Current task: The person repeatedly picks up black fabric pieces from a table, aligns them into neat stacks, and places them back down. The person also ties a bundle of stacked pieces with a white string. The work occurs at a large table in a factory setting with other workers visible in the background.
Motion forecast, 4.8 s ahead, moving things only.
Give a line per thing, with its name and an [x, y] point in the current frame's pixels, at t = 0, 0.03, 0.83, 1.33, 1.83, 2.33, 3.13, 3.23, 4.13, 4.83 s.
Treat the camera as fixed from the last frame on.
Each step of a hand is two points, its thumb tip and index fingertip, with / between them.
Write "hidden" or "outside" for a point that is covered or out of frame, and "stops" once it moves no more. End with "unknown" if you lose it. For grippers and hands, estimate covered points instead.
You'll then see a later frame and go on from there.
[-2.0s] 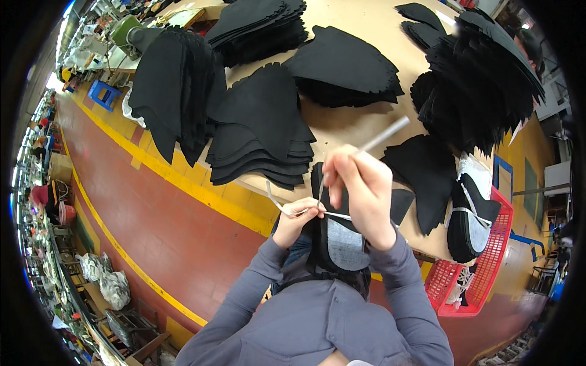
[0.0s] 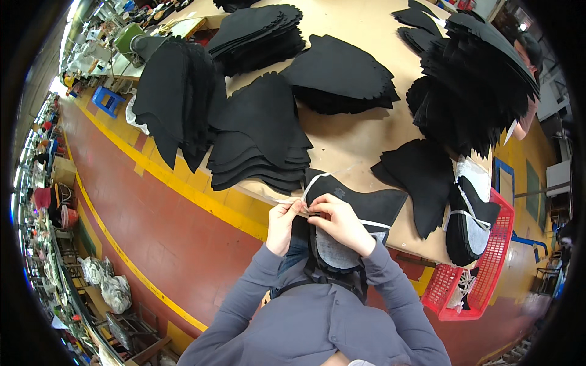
bundle of black fabric pieces with grey patch: [353, 212] [356, 213] [349, 211] [344, 217] [416, 217] [507, 228] [483, 213] stops
white string: [306, 207] [308, 206] [313, 211] [336, 217] [412, 229] [531, 226] [482, 218] stops
stack of black fabric pieces: [421, 178] [421, 178] [421, 178] [421, 178] [421, 178] [421, 178] [422, 177] [420, 176] [360, 173] [374, 182]
left hand: [303, 202]/[308, 201] [302, 201]/[307, 199] [297, 191]/[298, 193] [272, 202]/[282, 206] [381, 252]/[378, 213] [383, 182]/[391, 169] [398, 158]/[391, 150] [405, 153]/[395, 137] [334, 178]/[320, 146] [358, 199]/[342, 152]
right hand: [312, 211]/[312, 207] [313, 216]/[314, 210] [338, 234]/[348, 235] [389, 233]/[387, 228] [444, 234]/[439, 221] [496, 237]/[493, 227] [437, 203]/[447, 204] [433, 196]/[431, 199] [366, 209]/[396, 167] [422, 194]/[422, 167]

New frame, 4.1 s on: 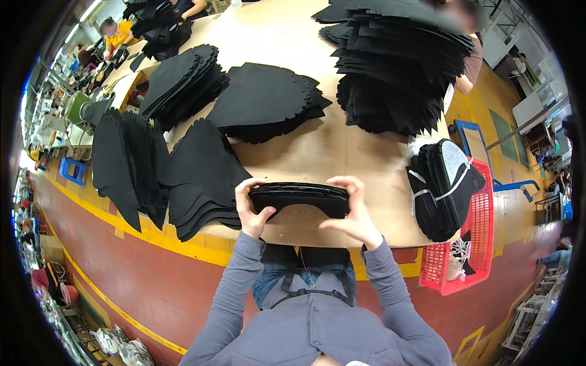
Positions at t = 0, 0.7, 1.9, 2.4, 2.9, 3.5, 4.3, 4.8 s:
stack of black fabric pieces: [299, 196] [314, 200] [295, 202] [294, 209] [292, 204] [289, 201] [305, 220] [325, 193]
left hand: [279, 206]/[257, 181] [305, 220]/[279, 180] [287, 221]/[267, 196] [289, 228]/[273, 200] [285, 220]/[269, 191] [280, 222]/[261, 182] [273, 233]/[267, 195] [149, 179]/[117, 168]
right hand: [318, 226]/[336, 178] [371, 194]/[365, 167] [323, 214]/[335, 183] [325, 203]/[331, 189] [318, 208]/[328, 182] [317, 211]/[329, 185] [341, 224]/[354, 195] [345, 182]/[352, 167]

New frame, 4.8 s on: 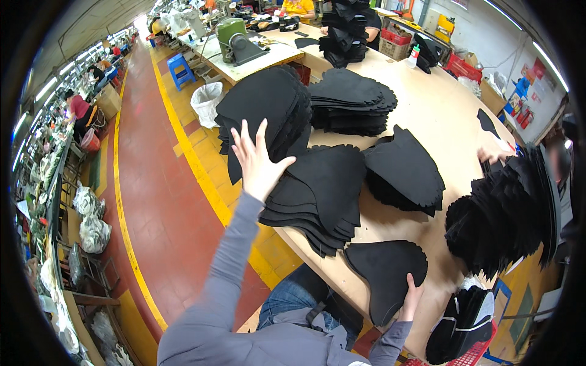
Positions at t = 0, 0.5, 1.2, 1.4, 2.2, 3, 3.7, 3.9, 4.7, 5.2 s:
small batch of black fabric pieces with pale patches: hidden [272, 146] [364, 272] [375, 284] [392, 285] hidden hidden hidden hidden hidden
batch of black fabric pieces with grey patches: hidden hidden hidden hidden hidden [255, 100] [254, 98] [254, 97] [242, 101] [245, 100]
left hand: [281, 154]/[266, 120] [259, 153]/[261, 152] [342, 257]/[350, 218] [350, 284]/[367, 267] [370, 271]/[371, 249] [262, 129]/[256, 118] [261, 124]/[257, 120] [259, 124]/[257, 118] [241, 121]/[238, 119] [244, 117]/[245, 113]
right hand: [409, 274]/[419, 266] [395, 263]/[395, 242] [417, 295]/[403, 273] [417, 300]/[389, 282] [392, 306]/[407, 295] [397, 286]/[403, 279] [387, 288]/[391, 281] stops

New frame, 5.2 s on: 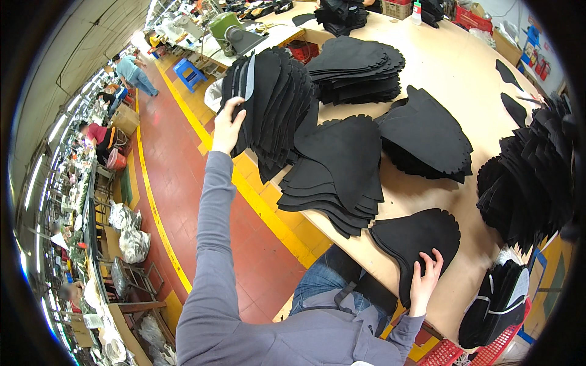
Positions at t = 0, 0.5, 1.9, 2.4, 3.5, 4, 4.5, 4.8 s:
batch of black fabric pieces with grey patches: [242, 91] [247, 89] [254, 87] [232, 96] [222, 107] [252, 90] [247, 92] [255, 89]
left hand: [244, 108]/[245, 104] [262, 110]/[255, 104] [252, 84]/[251, 80] [217, 90]/[218, 86] [201, 110]/[207, 105] [249, 92]/[249, 89] [274, 119]/[257, 93] [251, 105]/[240, 94]

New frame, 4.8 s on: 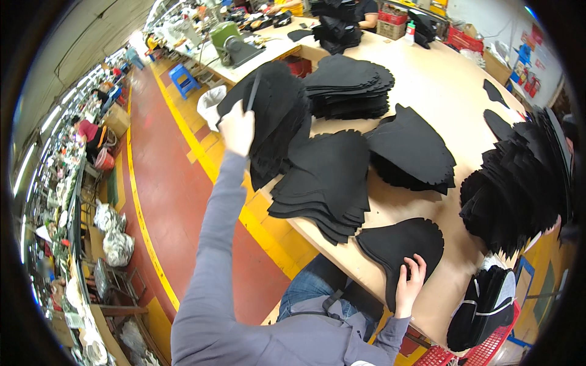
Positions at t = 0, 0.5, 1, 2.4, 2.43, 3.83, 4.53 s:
stack of black fabric pieces: [403, 250] [403, 250] [403, 250] [400, 257] [400, 259] [415, 268] [413, 255]
batch of black fabric pieces with grey patches: [255, 99] [407, 246] [421, 256] hidden hidden hidden hidden
left hand: [249, 114]/[239, 102] [382, 252]/[385, 251] [393, 253]/[402, 253] [386, 249]/[385, 224] [384, 250]/[383, 226] [364, 303]/[390, 289] [378, 303]/[390, 275]
right hand: [403, 267]/[405, 260] [369, 257]/[396, 245] [407, 273]/[426, 264] [405, 273]/[422, 271] [403, 275]/[421, 271] [433, 274]/[446, 244] [399, 295]/[427, 272]

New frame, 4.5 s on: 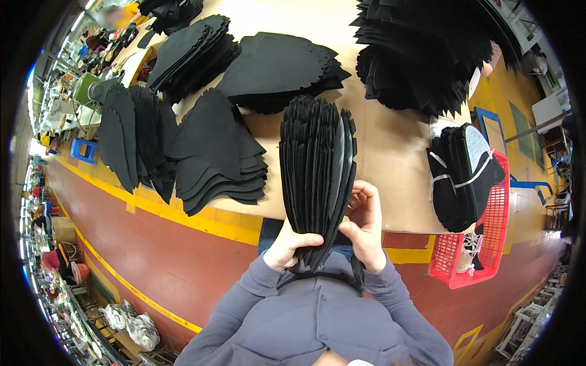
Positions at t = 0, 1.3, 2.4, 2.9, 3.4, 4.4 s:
left hand: [324, 240]/[323, 203] [315, 238]/[316, 207] stops
right hand: [334, 222]/[351, 181] [323, 207]/[343, 179] [326, 208]/[325, 191] [311, 209]/[318, 200] [338, 199]/[335, 196] [312, 209]/[316, 202]

